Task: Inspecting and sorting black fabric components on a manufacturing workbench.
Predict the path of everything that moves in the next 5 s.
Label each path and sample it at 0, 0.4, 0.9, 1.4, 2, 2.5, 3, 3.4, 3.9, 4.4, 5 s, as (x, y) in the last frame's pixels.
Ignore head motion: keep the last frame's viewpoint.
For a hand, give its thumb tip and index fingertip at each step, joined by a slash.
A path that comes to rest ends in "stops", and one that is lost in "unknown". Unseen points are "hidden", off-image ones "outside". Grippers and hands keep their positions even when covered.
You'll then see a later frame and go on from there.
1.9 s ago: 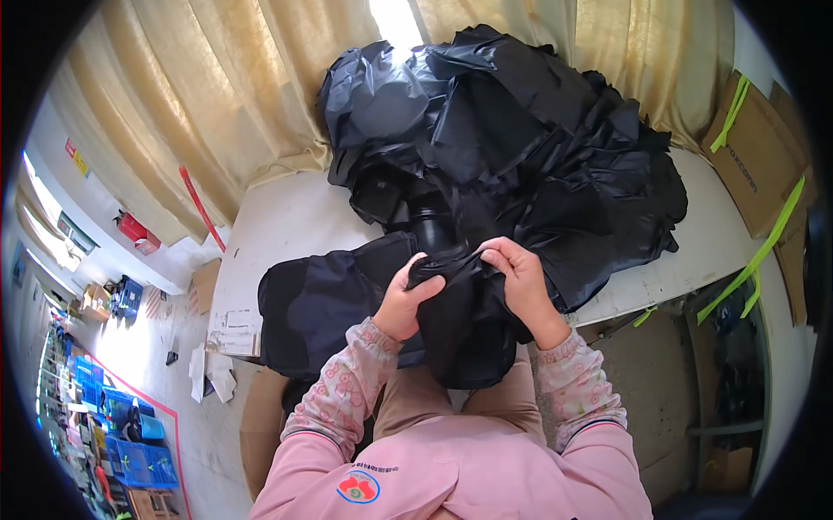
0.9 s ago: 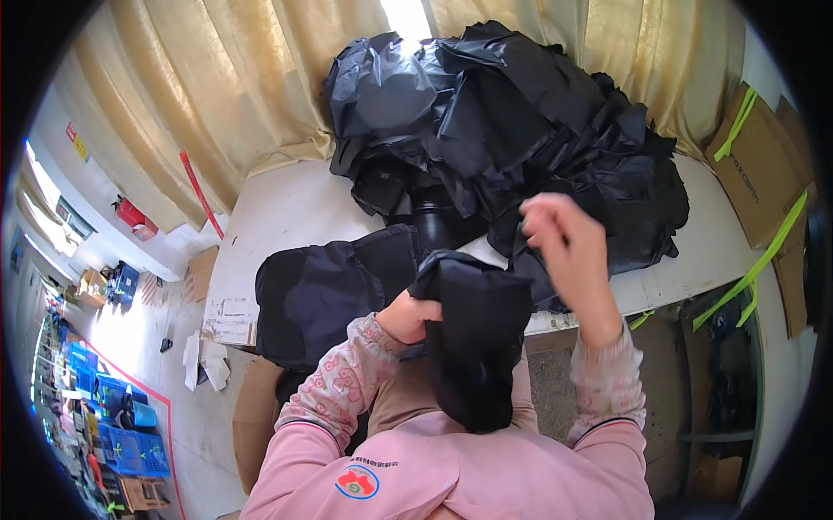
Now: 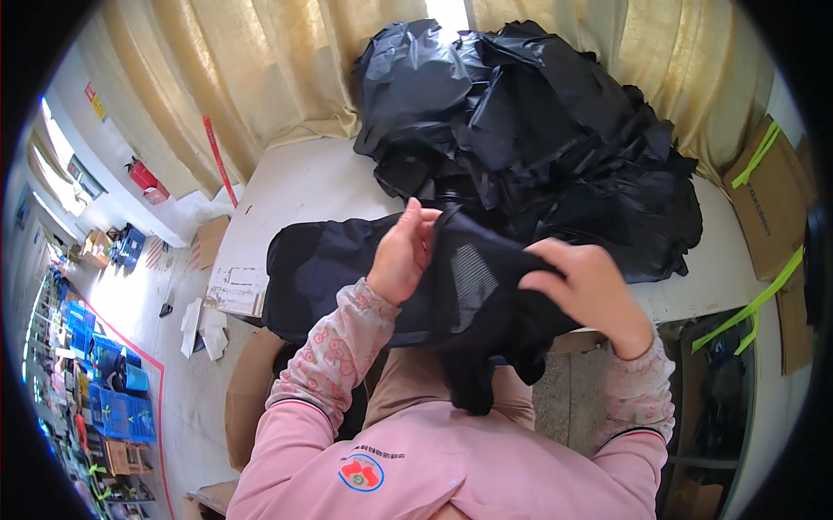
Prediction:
black fabric piece with mesh panel: (492, 302) (502, 291) (472, 320) stops
left hand: (418, 209)/(440, 219) (424, 254)/(418, 227) (458, 288)/(446, 263) (463, 297)/(455, 283) (462, 300)/(458, 291) (462, 302)/(454, 291) (454, 303)/(443, 263) (440, 304)/(444, 263) (448, 310)/(445, 265) (454, 314)/(451, 282) (453, 315)/(463, 311)
right hand: (529, 283)/(534, 258) (561, 259)/(562, 231) (480, 286)/(478, 281) (478, 287)/(476, 287) (477, 293)/(474, 293) (479, 295)/(473, 293) (474, 303)/(471, 302) (467, 308)/(463, 303) (461, 312)/(471, 299) (468, 317)/(476, 306) (475, 312)/(481, 302)

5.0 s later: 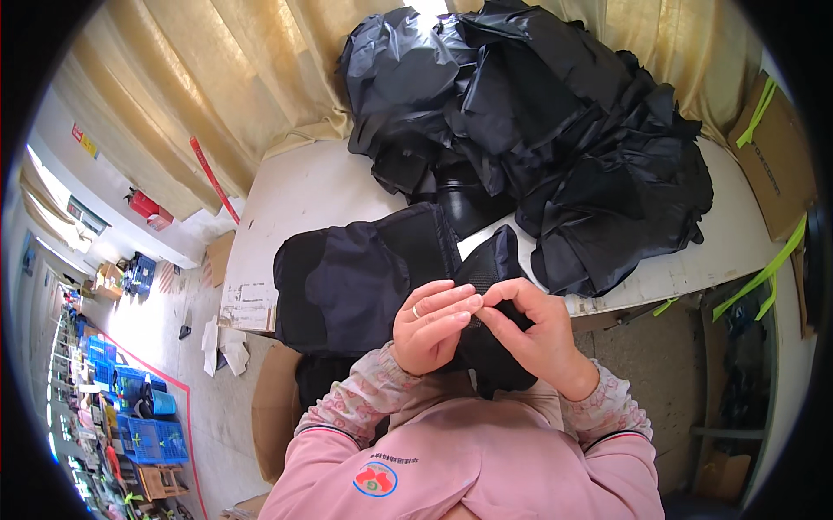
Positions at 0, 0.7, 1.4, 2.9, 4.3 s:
left hand: (463, 316)/(472, 313) (474, 350)/(463, 343) (487, 363)/(474, 348) (489, 377)/(487, 344) (490, 364)/(501, 336)
right hand: (486, 312)/(490, 300) (506, 289)/(501, 284) (512, 287)/(510, 286) (516, 284)/(508, 283) (510, 293)/(513, 289)

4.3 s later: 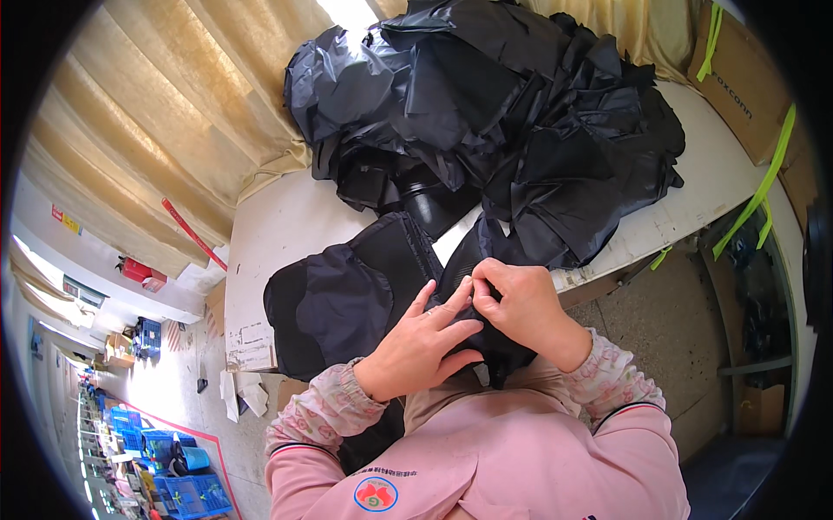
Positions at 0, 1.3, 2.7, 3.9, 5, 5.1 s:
black fabric piece with mesh panel: (492, 330) (492, 330) (303, 259) (353, 296) (346, 294) (346, 294)
black fabric piece with mesh panel: (578, 198) (578, 198) (578, 198) (578, 198) (555, 211) (554, 210)
left hand: (475, 358)/(479, 329) (432, 322)/(431, 280) (378, 270)/(405, 247) (290, 302)/(274, 291) (431, 340)/(423, 299) (431, 330)/(422, 291)
right hand: (480, 285)/(482, 280) (479, 290)/(473, 282) (367, 107)/(346, 94) (425, 285)/(416, 252) (564, 237)/(568, 225) (562, 233)/(565, 223)

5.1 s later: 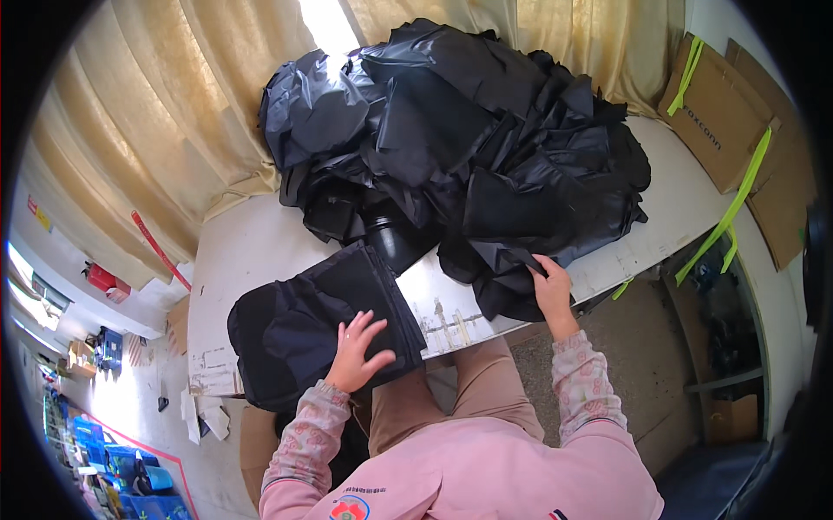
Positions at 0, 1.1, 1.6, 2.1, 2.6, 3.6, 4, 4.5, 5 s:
black fabric piece with mesh panel: (521, 250) (513, 287) (462, 324) (441, 317) (486, 337) (446, 338) (471, 343) (419, 316) (371, 245)
left hand: (396, 363)/(388, 325) (437, 282)/(412, 256) (436, 265)/(448, 249) (376, 237)/(386, 198) (498, 352)/(453, 262) (372, 276)/(393, 279) (382, 285)/(412, 290) (312, 238)/(356, 228) (327, 229)/(366, 200)
right hand: (527, 271)/(530, 260) (604, 255)/(595, 230) (449, 396)/(428, 388) (504, 307)/(527, 239) (485, 267)/(490, 247) (521, 267)/(522, 262) (538, 231)/(540, 230) (522, 232)/(527, 224) (448, 288)/(459, 261)

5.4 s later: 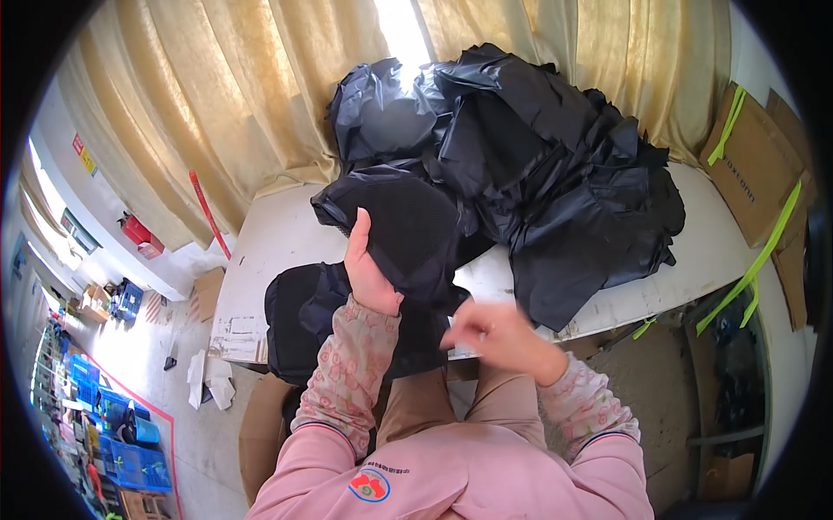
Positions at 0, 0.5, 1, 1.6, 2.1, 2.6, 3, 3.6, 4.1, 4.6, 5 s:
black fabric piece with mesh panel: (401, 231) (484, 253) (477, 205) (466, 229) (492, 281) (494, 240) (516, 195) (462, 176) (360, 185) (348, 318) (343, 317)
left hand: (362, 209)/(400, 192) (425, 262)/(436, 244) (502, 359)/(473, 324) (409, 281)/(428, 273) (373, 320)/(395, 313) (356, 277)/(367, 288) (468, 322)/(457, 286) (371, 263)/(364, 262) (277, 267)/(273, 260) (274, 352)/(274, 347) (275, 329)/(266, 327)
right hand: (460, 334)/(467, 320) (510, 161)/(501, 147) (502, 105)/(507, 96) (516, 180)/(532, 175) (574, 192)/(565, 189) (601, 156)/(596, 155) (501, 118)/(541, 126) (541, 79)/(551, 82) (476, 55)/(469, 71) (440, 311)/(435, 299) (430, 295)/(439, 276)

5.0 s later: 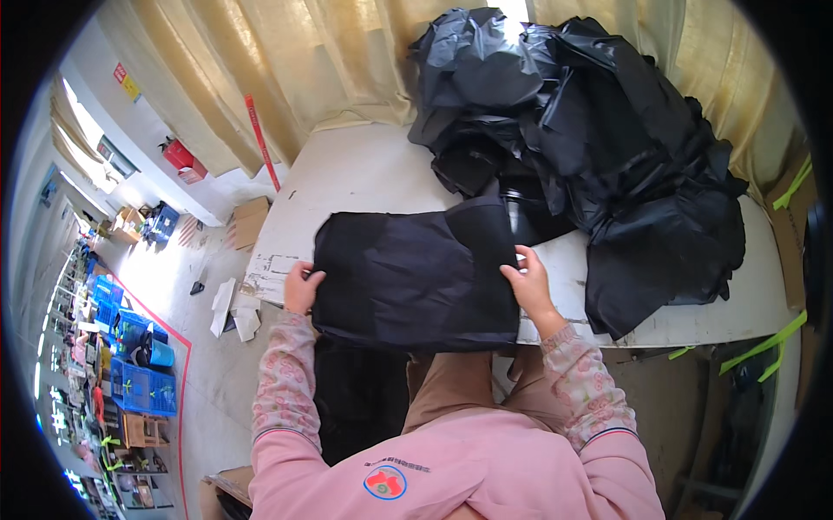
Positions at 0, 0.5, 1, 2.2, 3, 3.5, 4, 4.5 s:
black fabric piece with mesh panel: (414, 278) (431, 272) (445, 277) stops
black fabric piece with mesh panel: (653, 260) (653, 260) (672, 271) (653, 293) (681, 353) (663, 341) (636, 381) (667, 348)
left hand: (326, 275)/(316, 270) (464, 342)/(466, 300) (521, 305)/(526, 286) (569, 330)/(574, 316) (561, 354)/(592, 285) (543, 252)/(561, 254) (564, 354)/(583, 325) (565, 236)/(585, 252)
right hand: (506, 269)/(518, 252) (525, 285)/(540, 266) (638, 288)/(658, 279) (605, 290)/(620, 285) (670, 295)/(660, 292) (625, 341)/(630, 314) (624, 309)/(629, 292) (628, 301)/(638, 282)

